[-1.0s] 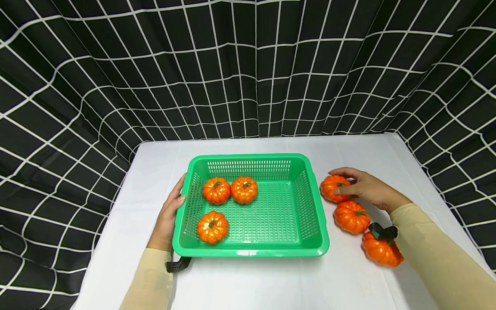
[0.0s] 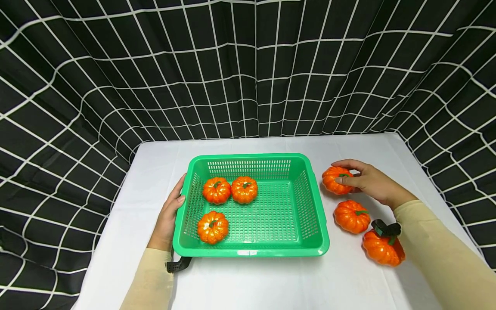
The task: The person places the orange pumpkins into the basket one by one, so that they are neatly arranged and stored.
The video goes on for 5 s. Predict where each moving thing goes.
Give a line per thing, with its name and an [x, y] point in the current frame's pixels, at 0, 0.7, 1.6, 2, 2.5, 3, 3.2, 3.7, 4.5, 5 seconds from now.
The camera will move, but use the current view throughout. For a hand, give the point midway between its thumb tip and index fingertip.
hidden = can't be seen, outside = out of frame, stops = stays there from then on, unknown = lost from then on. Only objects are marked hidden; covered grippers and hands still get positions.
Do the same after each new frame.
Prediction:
orange toy pumpkin: [338, 180] [337, 175] [332, 169] [326, 169] [317, 171] [308, 174] [305, 174] [292, 181] [272, 193] [259, 196]
right hand: [339, 173] [339, 167] [336, 159] [329, 159] [320, 162] [311, 164] [307, 165] [294, 172] [272, 186] [258, 189]

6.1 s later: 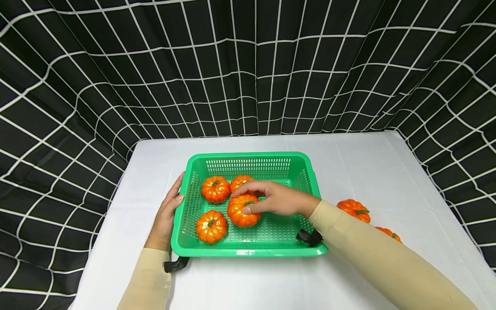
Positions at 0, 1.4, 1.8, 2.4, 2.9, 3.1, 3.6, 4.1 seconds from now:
orange toy pumpkin: [244, 210] [249, 226] stops
right hand: [243, 204] [248, 225] [249, 226] [248, 226] [247, 222] [247, 220] [245, 211] [246, 198]

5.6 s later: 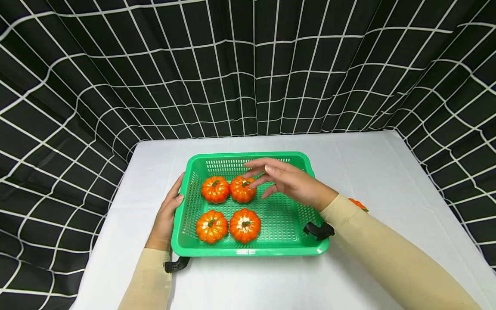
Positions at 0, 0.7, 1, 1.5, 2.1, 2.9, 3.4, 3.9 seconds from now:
right hand: [259, 168] [279, 157] [287, 155] [307, 153] [330, 157] [355, 169] [369, 182] [378, 196]

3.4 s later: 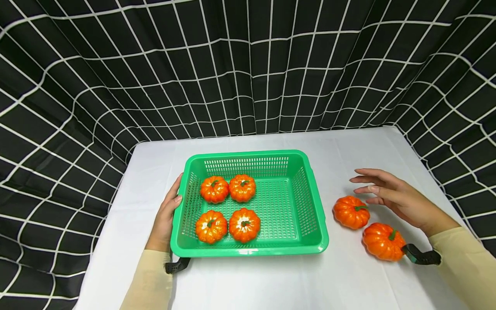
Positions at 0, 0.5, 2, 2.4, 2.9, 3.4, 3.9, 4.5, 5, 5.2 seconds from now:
orange toy pumpkin: [384, 242] [384, 242] [387, 244] [389, 239] [394, 227] [389, 217] [381, 209] [366, 199] [350, 195] [339, 194]
right hand: [368, 179] [377, 194] [387, 226] [389, 223] [395, 211] [391, 201] [383, 194] [371, 184] [353, 180] [340, 179]

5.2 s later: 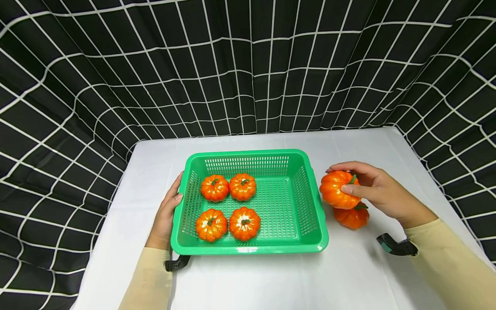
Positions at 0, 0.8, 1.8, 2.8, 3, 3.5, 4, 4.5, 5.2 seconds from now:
orange toy pumpkin: [341, 189] [305, 191] [282, 182] [270, 183] stops
right hand: [341, 178] [302, 181] [279, 174] [265, 175] [264, 178] [265, 177] [265, 176] [264, 176] [265, 170]

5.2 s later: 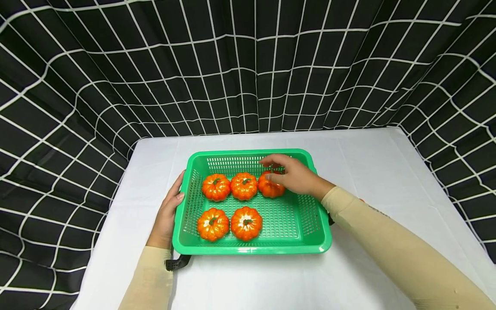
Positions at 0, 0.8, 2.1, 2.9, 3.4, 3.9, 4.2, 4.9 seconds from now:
right hand: [268, 169] [271, 164] [292, 150] [315, 147] [329, 156] [343, 170] [347, 177] [355, 195]

